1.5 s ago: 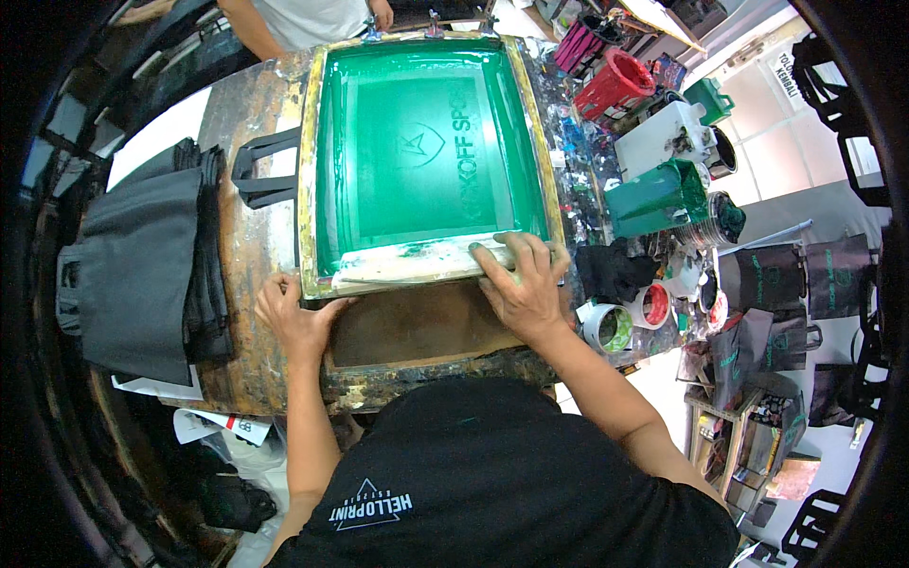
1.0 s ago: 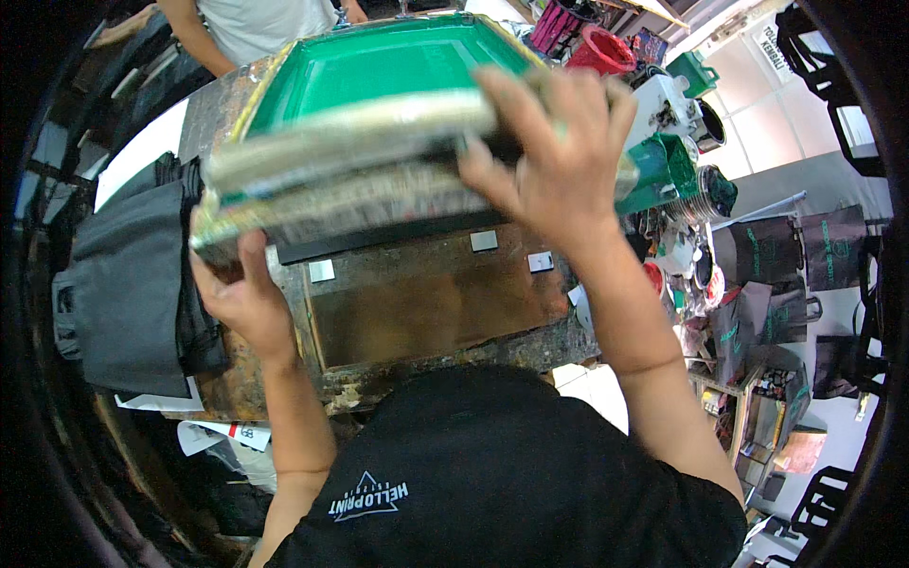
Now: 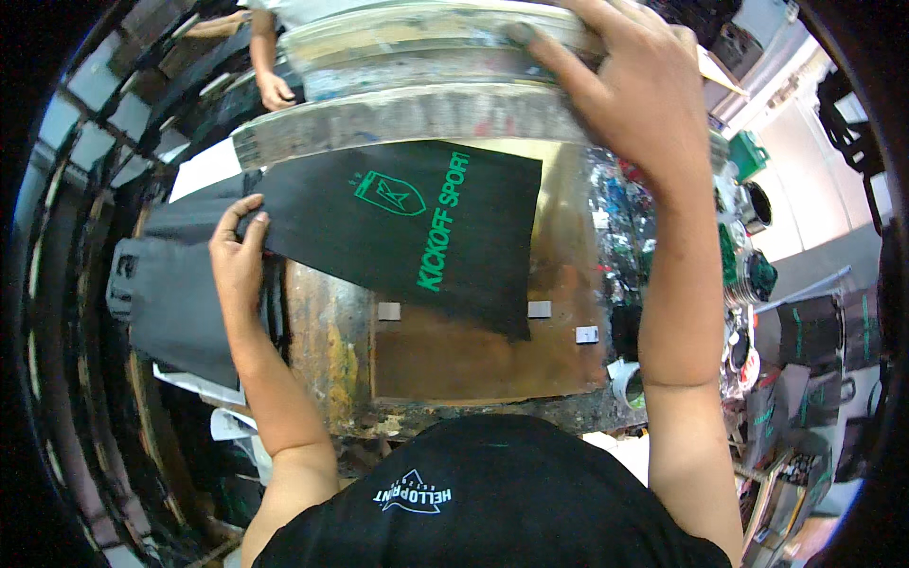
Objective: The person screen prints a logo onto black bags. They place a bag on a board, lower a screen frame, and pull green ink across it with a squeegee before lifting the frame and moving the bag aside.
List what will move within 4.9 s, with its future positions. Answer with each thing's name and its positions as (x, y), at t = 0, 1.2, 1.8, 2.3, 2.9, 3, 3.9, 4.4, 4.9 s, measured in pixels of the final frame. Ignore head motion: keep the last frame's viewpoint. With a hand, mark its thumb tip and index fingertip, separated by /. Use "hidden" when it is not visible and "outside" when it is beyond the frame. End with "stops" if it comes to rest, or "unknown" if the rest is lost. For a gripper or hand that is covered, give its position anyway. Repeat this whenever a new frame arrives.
wooden screen printing frame with green ink: (454, 114) (456, 114) (439, 122) (435, 128) (451, 130) (448, 116) (457, 106) (466, 192) (474, 210)
wooden squeegee: (454, 43) (471, 50) (450, 63) (452, 64) (473, 73) (471, 66) (449, 78) (474, 229) (481, 228)
black tote bag: (409, 224) (246, 165) hidden hidden hidden hidden hidden hidden hidden
black tote bag: (178, 305) (180, 292) (186, 266) (210, 269) (406, 243) (413, 234) (476, 220) (326, 206) (326, 206)
left hand: (259, 220)/(256, 203) (221, 338)/(212, 331) (217, 318)/(212, 327) (282, 279)/(275, 285) (459, 294)/(446, 261) (457, 292)/(444, 254) (522, 282)/(496, 237) (379, 299)/(343, 264) (405, 331)/(349, 291)
right hand: (515, 26)/(585, 48) (575, 60)/(593, 22) (550, 71)/(581, 33) (540, 67)/(575, 32) (518, 51)/(587, 67) (513, 39)/(584, 61) (511, 41)/(587, 66) (537, 233)/(528, 181) (535, 258)/(533, 210)

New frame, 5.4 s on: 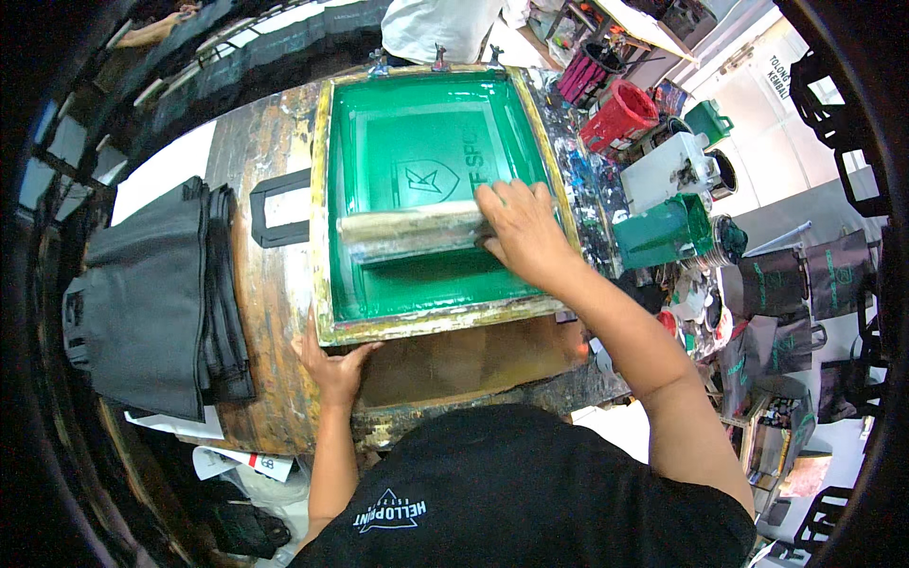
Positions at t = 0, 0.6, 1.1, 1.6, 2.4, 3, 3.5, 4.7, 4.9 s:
wooden screen printing frame with green ink: (438, 196) (443, 198) (445, 196) (445, 196) (445, 196) (445, 196) (445, 196) (430, 82) (417, 75)
wooden squeegee: (438, 227) (408, 87) (418, 76) (419, 82) (423, 142) (447, 283) (459, 304) (485, 20) (483, 7)
black tote bag: (280, 209) (280, 209) (280, 209) (280, 209) (280, 209) (280, 209) (280, 209) (440, 199) (438, 197)
left hand: (374, 344)/(314, 306) (385, 356)/(324, 317) (369, 318)/(305, 259) (393, 95)/(357, 79) (398, 156)/(357, 150) (419, 301)/(375, 298) (385, 339)/(326, 299) (351, 285)/(301, 258) (343, 272)/(319, 243)
right hand: (492, 239)/(483, 198) (448, 98)/(438, 63) (456, 87)/(449, 58) (460, 86)/(450, 72) (476, 144)/(467, 130) (510, 277)/(500, 261) (510, 310)/(501, 287) (515, 8)/(581, 9) outside

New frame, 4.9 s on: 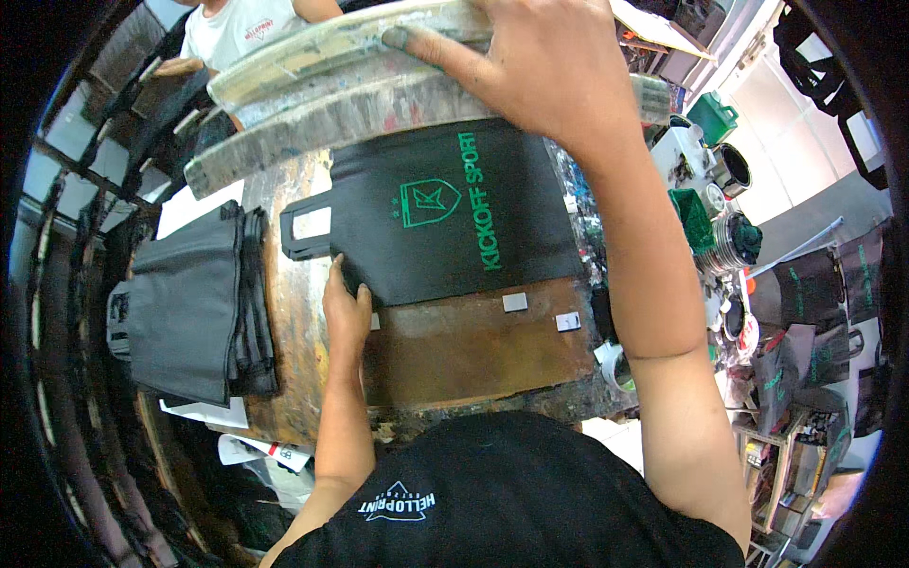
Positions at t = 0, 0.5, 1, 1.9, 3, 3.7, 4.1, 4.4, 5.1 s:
wooden screen printing frame with green ink: (398, 106) (394, 103) (377, 94) (382, 104) (397, 96) (400, 91) (422, 191) (444, 208) (445, 212)
wooden squeegee: (398, 51) (381, 50) (382, 38) (372, 51) (386, 49) (373, 63) (425, 214) (439, 265) (464, 280)
black tote bag: (447, 213) (320, 242) (233, 201) hidden hidden hidden hidden hidden hidden
black tote bag: (182, 310) (182, 310) (182, 310) (183, 288) (449, 211) (450, 217) (305, 228) stops
left hand: (360, 283)/(339, 257) (184, 246)/(186, 231) (232, 368)/(204, 360) (208, 322)/(200, 333) (505, 325)/(492, 261) (474, 298)/(441, 237) (341, 290)/(307, 263) (384, 335)/(331, 306) (385, 342)/(334, 307)
right hand: (411, 34)/(490, 14) (420, 29)/(500, 15) (472, 22)/outside (453, 35)/outside (401, 25)/(487, 16) (404, 28)/(493, 16) (491, 220)/(496, 173) (498, 271)/(475, 227) (520, 289)/(509, 249)

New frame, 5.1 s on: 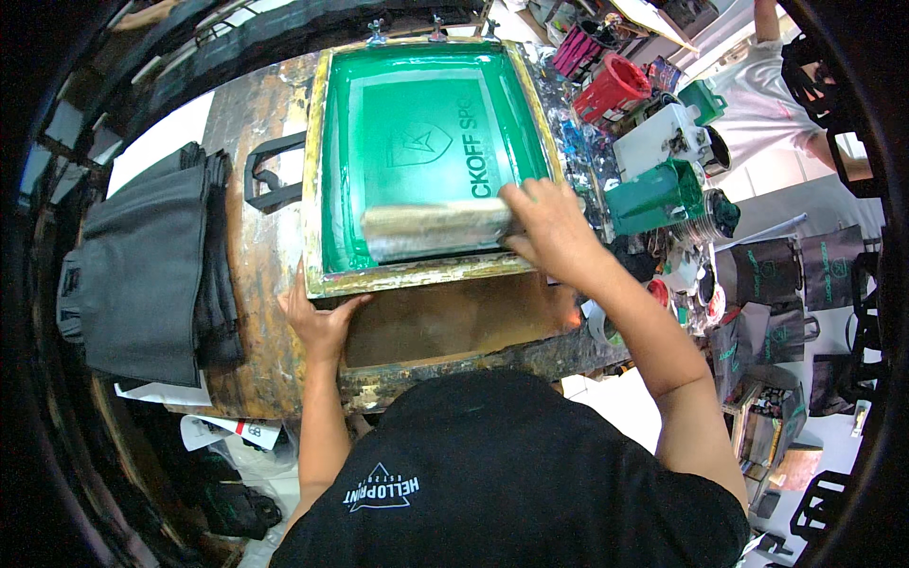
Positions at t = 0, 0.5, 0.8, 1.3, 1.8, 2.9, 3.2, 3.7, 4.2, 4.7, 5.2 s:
wooden screen printing frame with green ink: (429, 159) (426, 157) (432, 163) (430, 165) (437, 157) (437, 157) (437, 157) (437, 157) (434, 166) (432, 119) (431, 41)
wooden squeegee: (457, 227) (443, 217) (425, 145) (397, 65) (409, 50) (421, 112) (435, 173) (442, 238) (452, 258) (453, 109) outside
black tote bag: (273, 173) (273, 173) (273, 173) (273, 173) (273, 173) (273, 173) (273, 173) (273, 173) (273, 173) (273, 173) (428, 163)
left hand: (360, 298)/(304, 260) (355, 306)/(304, 270) (360, 312)/(301, 273) (369, 316)/(306, 280) (351, 238)/(288, 184) (415, 120)/(370, 112) (421, 187)/(373, 178) (434, 261)/(388, 239) (357, 307)/(305, 268) (286, 193)/(230, 174) (334, 247)/(289, 223)
right hand: (516, 239)/(509, 197) (504, 220)/(485, 185) (484, 153)/(462, 116) (441, 65)/(423, 35) (455, 49)/(440, 25) (466, 114)/(459, 97) (478, 173)/(472, 163) (493, 243)/(483, 225) (486, 276)/(485, 245) (480, 127)/(535, 85) outside

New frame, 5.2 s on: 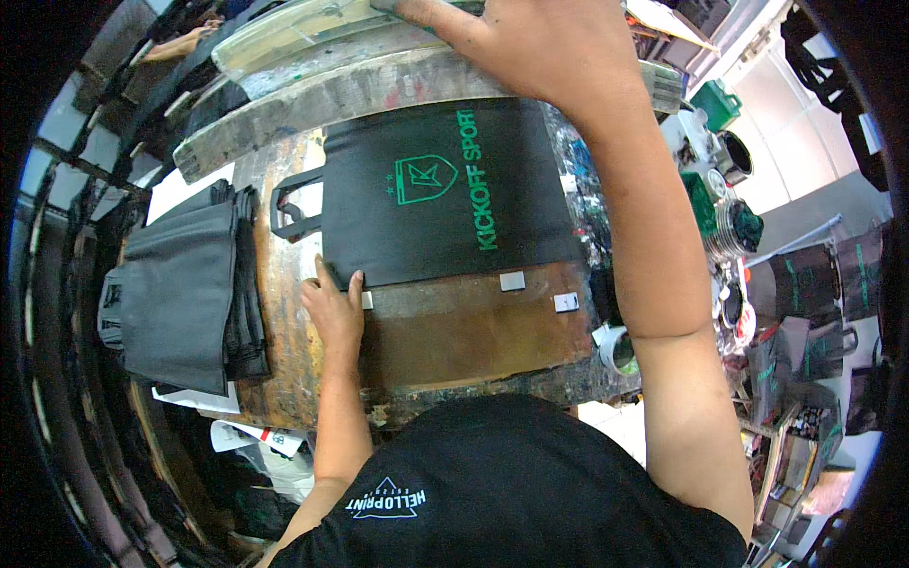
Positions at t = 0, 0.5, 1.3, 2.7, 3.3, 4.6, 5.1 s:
wooden screen printing frame with green ink: (405, 82) (391, 58) (380, 47) (387, 71) (388, 74) (394, 62) (406, 164)
wooden squeegee: (391, 26) outside outside (362, 26) (364, 26) outside (411, 127)
black tote bag: (443, 192) (390, 190) (220, 197) (220, 197) (220, 197) (220, 197) hidden
black tote bag: (175, 295) (175, 295) (175, 295) (402, 227) hidden (452, 189) (291, 203)
left hand: (353, 276)/(311, 254) (241, 198)/(242, 185) (227, 328)/(213, 332) (469, 237)/(451, 217) unknown
right hand: outside/(485, 9) outside outside outside outside outside (454, 131)/(488, 77)

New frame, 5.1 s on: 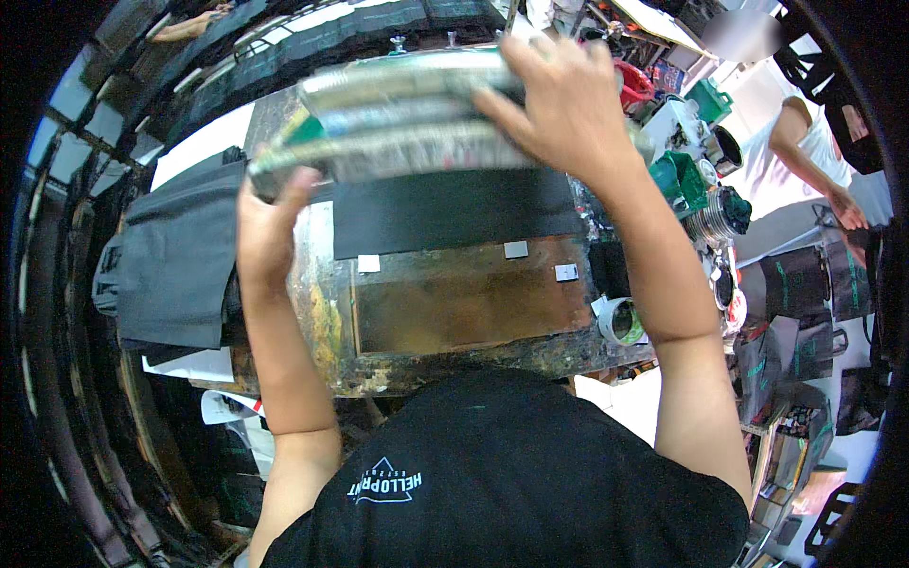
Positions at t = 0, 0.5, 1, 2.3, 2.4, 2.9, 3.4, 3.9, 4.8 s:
wooden screen printing frame with green ink: (426, 128) (443, 160) (449, 166) (451, 162) (451, 162) (451, 162) (451, 162) (451, 162) (450, 147)
wooden squeegee: (440, 88) (455, 203) (440, 156) (425, 72) (426, 68) (430, 98) (446, 185) (451, 231) (455, 205)
left hand: (301, 176)/(282, 152) (383, 285)/(326, 254) (383, 299)/(329, 263) (412, 85)/(383, 57) (416, 79)/(386, 62) (420, 106)/(384, 101) (430, 200)/(392, 192) (438, 252)/(399, 221) (351, 257)/(299, 229)
right hand: (478, 93)/(509, 53) (507, 220)/(503, 178) (490, 169)/(478, 131) (459, 75)/(449, 57) (458, 73)/(447, 58) (466, 96)/(458, 84) (485, 188)/(480, 173) (496, 235)/(488, 217) (472, 225)/(499, 177)

